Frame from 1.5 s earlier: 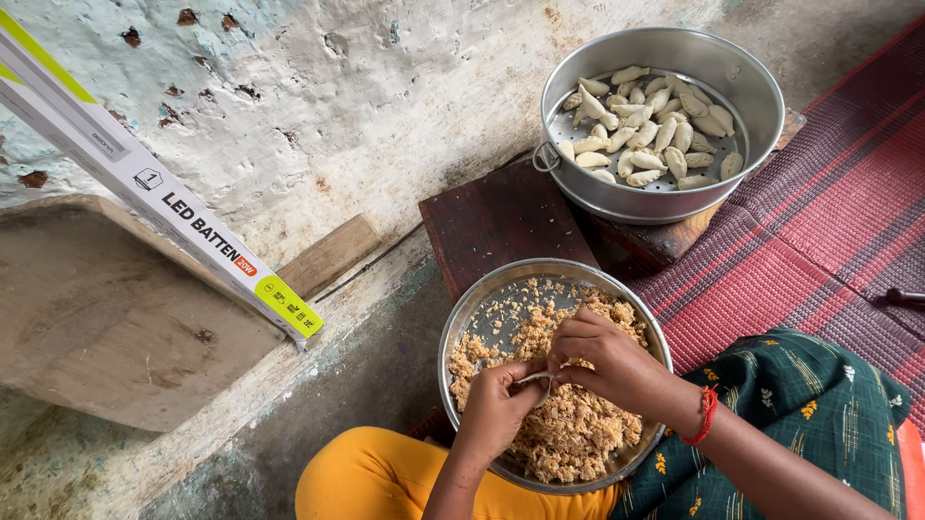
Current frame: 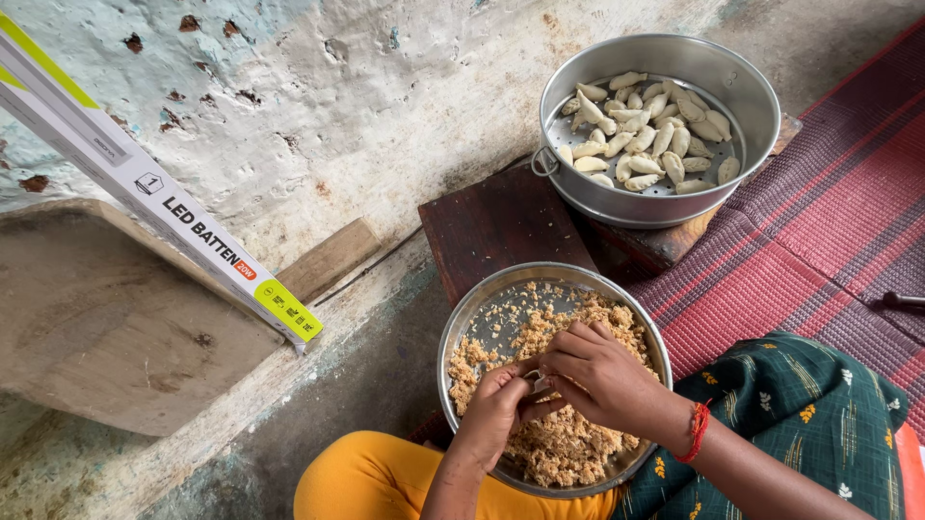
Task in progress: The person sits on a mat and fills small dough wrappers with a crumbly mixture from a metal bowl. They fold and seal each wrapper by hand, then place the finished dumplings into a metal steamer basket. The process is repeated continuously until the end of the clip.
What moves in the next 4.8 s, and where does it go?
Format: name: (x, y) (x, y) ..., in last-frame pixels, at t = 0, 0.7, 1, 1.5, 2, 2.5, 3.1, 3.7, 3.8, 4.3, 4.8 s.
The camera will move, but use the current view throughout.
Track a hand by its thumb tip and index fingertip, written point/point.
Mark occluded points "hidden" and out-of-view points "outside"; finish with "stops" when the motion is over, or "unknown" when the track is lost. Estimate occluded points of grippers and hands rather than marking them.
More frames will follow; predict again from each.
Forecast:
small dough dumpling: (539, 383) (542, 379) (541, 387) (537, 382) (535, 388) (535, 370) (538, 346) (537, 348) (528, 348) (533, 339) (552, 329)
left hand: (528, 379)/(546, 370) (531, 375)/(519, 325) (535, 379)/(520, 333) (520, 375)/(528, 336) (502, 345)/(521, 338) (487, 328)/(525, 313) (511, 334)/(549, 343) (507, 330)/(551, 345) (497, 327)/(546, 344) (487, 326)/(550, 325) (532, 329)/(538, 320)
right hand: (550, 386)/(543, 368) (548, 400)/(547, 369) (546, 408)/(541, 377) (547, 393)/(545, 371) (544, 395)/(542, 372) (550, 368)/(551, 357) (551, 364)/(557, 349) (550, 346)/(560, 347) (572, 327)/(572, 327) (546, 362)/(560, 335) (559, 352)/(570, 318)

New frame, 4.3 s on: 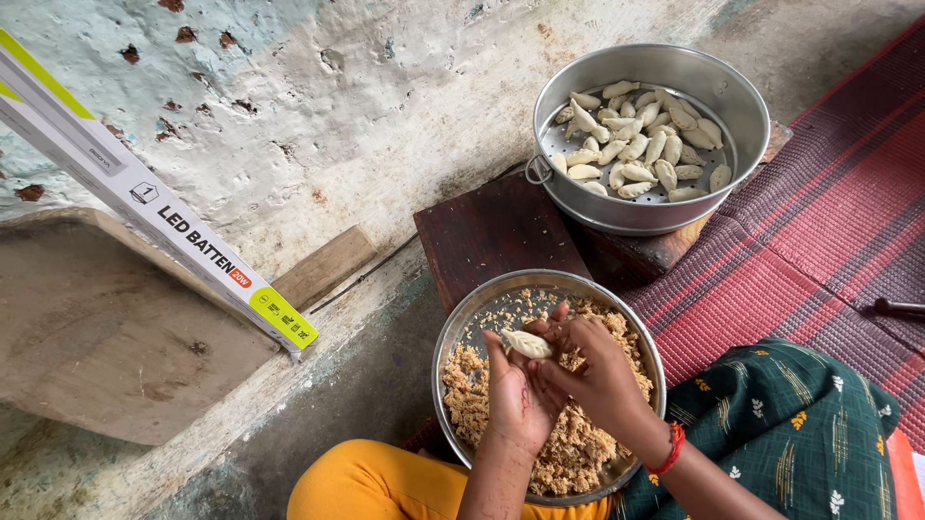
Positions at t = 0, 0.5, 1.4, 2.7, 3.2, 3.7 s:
small dough dumpling: (526, 344) (545, 334) (595, 204) hidden hidden hidden
round metal plate of crumbly filling: (549, 387) (549, 387) (549, 388) (653, 304) outside (854, 263)
left hand: (480, 331)/(542, 330) (525, 334)/(531, 325) (427, 342)/(440, 335) (439, 290)/(477, 293) (404, 348)/(432, 348) (417, 344)/(448, 347)
right hand: (540, 367)/(553, 340) (552, 357)/(563, 323) (616, 201)/(601, 209) (781, 273)/(767, 282) (910, 317)/(904, 333) (883, 320)/(890, 339)

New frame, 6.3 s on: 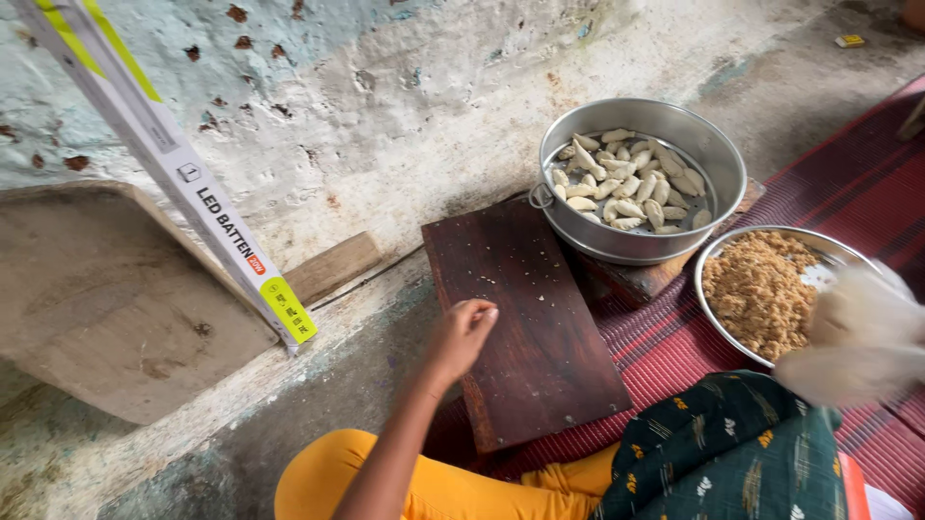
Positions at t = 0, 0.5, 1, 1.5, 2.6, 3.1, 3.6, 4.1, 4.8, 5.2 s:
translucent plastic bag of dough pieces: hidden (539, 307) (507, 325) (506, 320) (348, 324) (383, 348) (374, 328) (393, 335) (390, 347) (398, 339)
left hand: (499, 311)/(496, 308) (545, 343)/(499, 284) (487, 310)/(477, 287) (493, 322)/(484, 295) (345, 276)/(340, 298) (388, 310)/(389, 278) (268, 292)/(250, 255) (335, 301)/(338, 279) (339, 308)/(337, 312) (327, 317)/(343, 321)

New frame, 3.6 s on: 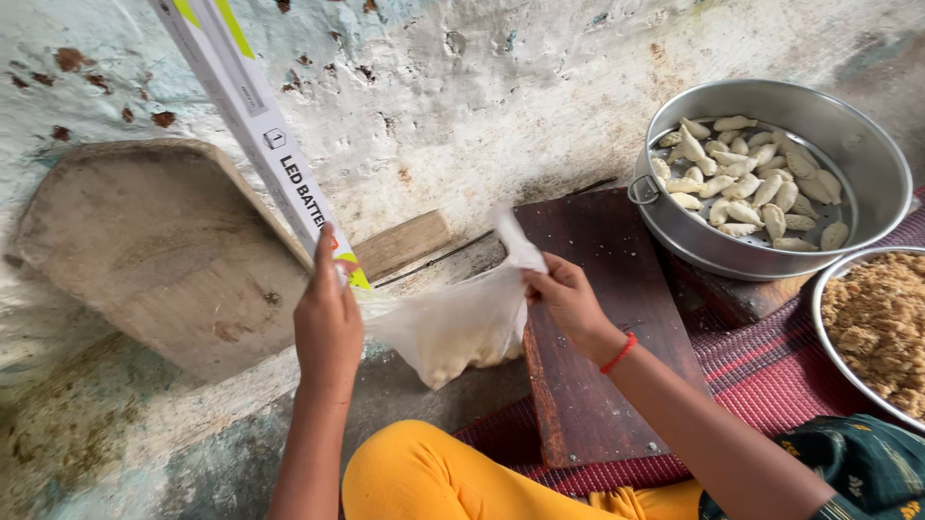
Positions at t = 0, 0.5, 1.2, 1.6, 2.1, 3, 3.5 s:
translucent plastic bag of dough pieces: (451, 326) (471, 336) (461, 345) (468, 334) (459, 349) (473, 351) (467, 342)
left hand: (344, 275)/(329, 233) (416, 296)/(419, 269) (411, 296)/(408, 299) (395, 301)/(410, 306) (371, 332)/(377, 330) (442, 328)/(406, 338) (379, 328)/(392, 323)
right hand: (525, 270)/(516, 270) (522, 280)/(541, 286) (502, 314)/(523, 274) (554, 292)/(536, 295) (515, 313)/(508, 308) (495, 332)/(508, 312) (536, 306)/(519, 305)

